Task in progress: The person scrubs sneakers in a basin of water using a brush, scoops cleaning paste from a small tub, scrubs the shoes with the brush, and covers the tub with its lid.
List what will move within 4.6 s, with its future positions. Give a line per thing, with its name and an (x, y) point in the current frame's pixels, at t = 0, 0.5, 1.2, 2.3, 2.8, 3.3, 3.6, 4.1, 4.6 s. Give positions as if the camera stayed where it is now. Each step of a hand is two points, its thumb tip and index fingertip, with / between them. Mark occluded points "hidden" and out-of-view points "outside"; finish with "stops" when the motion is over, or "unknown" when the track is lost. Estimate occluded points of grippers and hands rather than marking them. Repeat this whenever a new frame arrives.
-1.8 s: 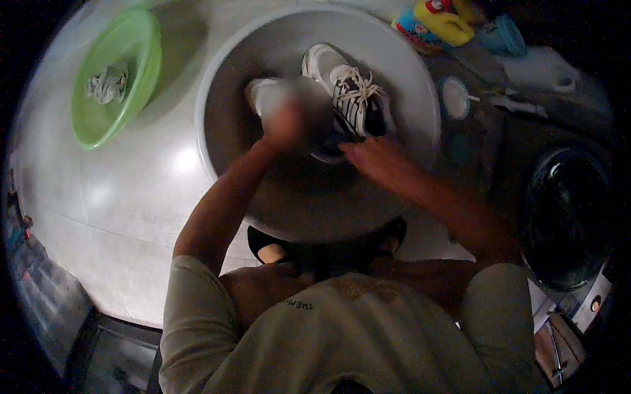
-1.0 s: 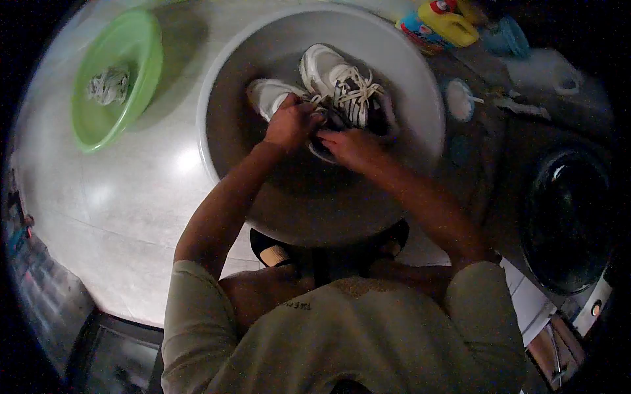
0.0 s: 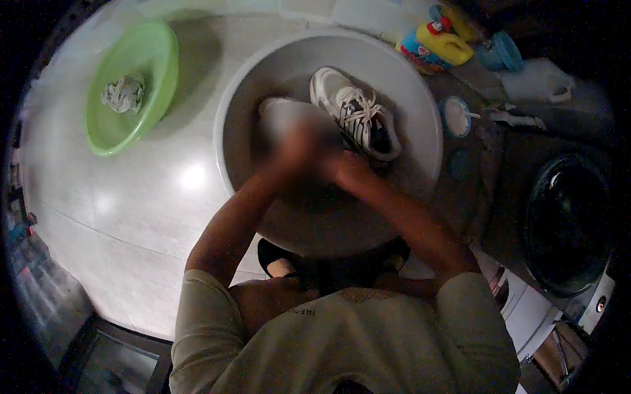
white sneaker with dark stripes: (353, 112) (353, 112) (353, 112) (351, 118) (350, 119) (351, 127) (349, 133) (352, 139) (350, 139)
dark scrub brush with handle: (344, 147) (400, 118) (376, 118) (373, 125) (364, 98) (355, 83) (334, 123) (393, 127) (371, 108)
left hand: (317, 141)/(317, 126) (309, 148)/(314, 137) (322, 154)/(325, 144) (349, 128)/(354, 123) (356, 131)/(360, 129) (362, 141)/(363, 143) (360, 145)/(365, 146) stops
right hand: (325, 164)/(321, 156) (412, 158)/(415, 142) (366, 158)/(376, 155) (376, 128)/(382, 113) (368, 108)/(369, 92) (358, 100)/(355, 85) (343, 133)/(335, 118) (392, 127)/(399, 115) (373, 114)/(377, 97)

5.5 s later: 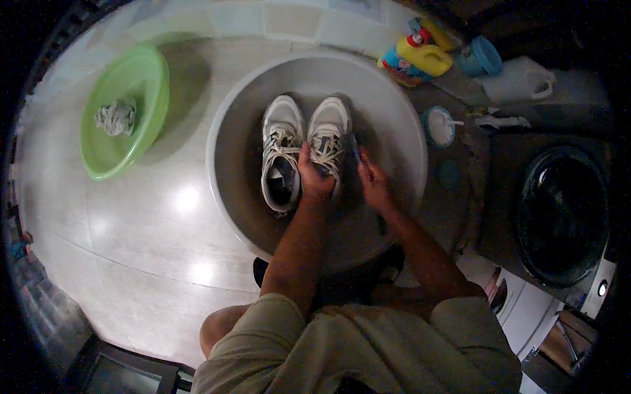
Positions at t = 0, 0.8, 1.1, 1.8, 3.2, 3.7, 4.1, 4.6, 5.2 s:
white sneaker with dark stripes: (327, 145) (326, 144) (329, 147) (331, 143) (340, 143) (338, 141) (342, 139) (341, 140) (337, 142)
dark scrub brush with handle: (358, 155) (341, 152) (350, 111) (346, 107) (353, 146) stops
left hand: (307, 143)/(324, 135) (303, 146)/(328, 137) (316, 151)/(334, 147) (318, 147)/(336, 144) (326, 145)/(340, 141) (326, 144)/(341, 140) (330, 142)/(346, 138) (330, 143)/(343, 138) (327, 144)/(341, 140)
right hand: (357, 165)/(358, 155) (352, 164)/(350, 151) (350, 127)/(350, 112) (349, 124)/(350, 110) (450, 125)/(449, 127) (436, 118)/(434, 122) (431, 122)/(427, 125) (426, 130)/(427, 127) (430, 129)/(430, 127)

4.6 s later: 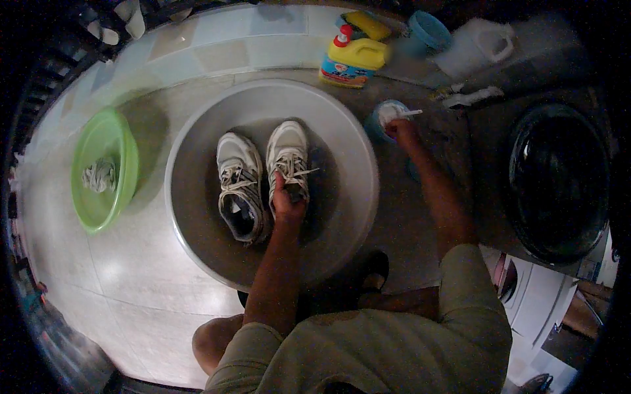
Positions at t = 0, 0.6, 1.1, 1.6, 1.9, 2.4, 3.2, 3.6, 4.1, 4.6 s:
right hand: (387, 132)/(387, 128) (391, 129)/(391, 128) (397, 123)/(396, 119) (409, 120)/(407, 117) (391, 117)/(383, 110) (286, 158)/(289, 157) (275, 162)/(276, 160) (284, 151)/(285, 153) (274, 158)/(273, 156) (277, 162)/(273, 148)

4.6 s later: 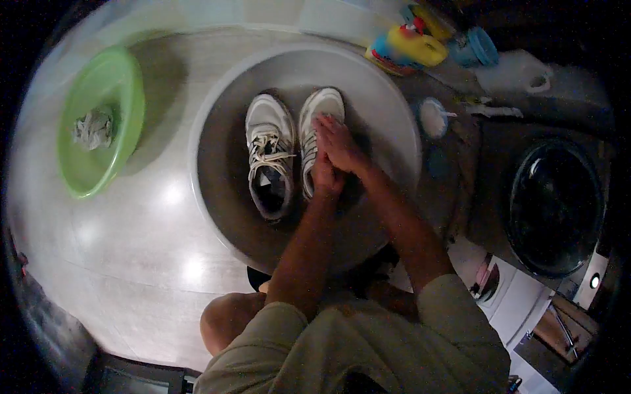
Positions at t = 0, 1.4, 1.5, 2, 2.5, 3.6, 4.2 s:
left hand: (320, 145)/(333, 135) (313, 152)/(329, 145) (314, 150)/(331, 144) (314, 149)/(332, 144) (314, 151)/(330, 146) stops
right hand: (320, 138)/(317, 121) (335, 143)/(330, 136) (344, 119)/(342, 117) (317, 125)/(309, 120) (431, 131)/(428, 123) (423, 128)/(430, 128) (429, 128)/(432, 127)

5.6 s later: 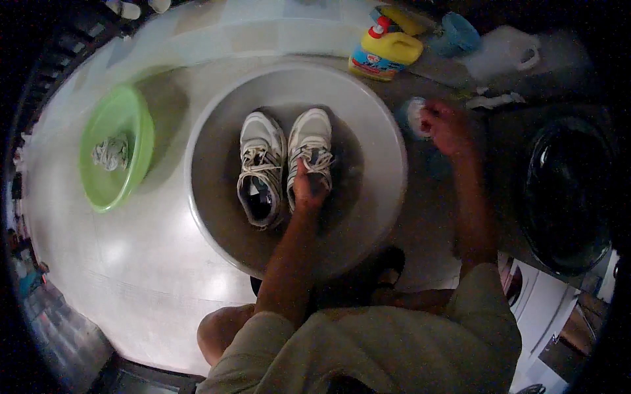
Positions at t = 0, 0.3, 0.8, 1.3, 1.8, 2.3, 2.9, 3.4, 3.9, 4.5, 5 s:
white sneaker with dark stripes: (310, 158) (309, 157) (307, 160) (306, 160) (305, 162) (305, 170) (298, 166) (298, 161) (296, 157) (303, 163) (299, 159)
left hand: (300, 159)/(317, 153) (298, 159)/(315, 155) (301, 160)/(315, 161) (300, 157)/(315, 157) (298, 160)/(314, 156) (296, 170)/(312, 170) (287, 168)/(303, 160) (281, 165)/(297, 155) (285, 162)/(303, 149) (293, 165)/(310, 158) (294, 165)/(303, 158)
right hand: (422, 110)/(418, 110) (319, 130)/(321, 127) (300, 138)/(301, 134) (320, 153)/(308, 142) (313, 148)/(306, 135) (307, 144)/(309, 143) (309, 164)/(305, 156) (310, 158)/(310, 150) (291, 165)/(285, 155) (303, 146)/(310, 150) (333, 151)/(348, 138)

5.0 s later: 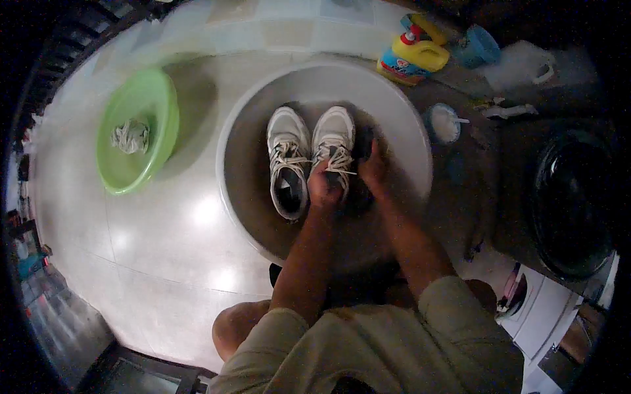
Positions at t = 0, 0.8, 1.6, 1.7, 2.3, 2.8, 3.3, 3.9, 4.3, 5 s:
white sneaker with dark stripes: (332, 155) (332, 158) (337, 175) (338, 176) (336, 177) (333, 174) (328, 171) (324, 170) stops
dark scrub brush with handle: (366, 146) (335, 113) (334, 142) (335, 141) (329, 154) (343, 127) (340, 123) (362, 139) (339, 122) (348, 165)
left hand: (327, 160)/(335, 154) (338, 171)/(343, 169) (357, 180)/(355, 188) (366, 184)/(360, 191) (362, 182)/(356, 185) (336, 179)/(338, 178) (320, 178)/(328, 174) (312, 174)/(324, 168) (307, 177)/(322, 172) (311, 172)/(320, 163)
right hand: (360, 150)/(374, 139) (340, 129)/(338, 113) (345, 150)/(343, 136) (345, 152)/(343, 137) (336, 163)/(331, 149) (346, 140)/(346, 127) (343, 121)/(344, 116) (359, 135)/(357, 127) (338, 117)/(340, 111) (351, 167)/(354, 153)

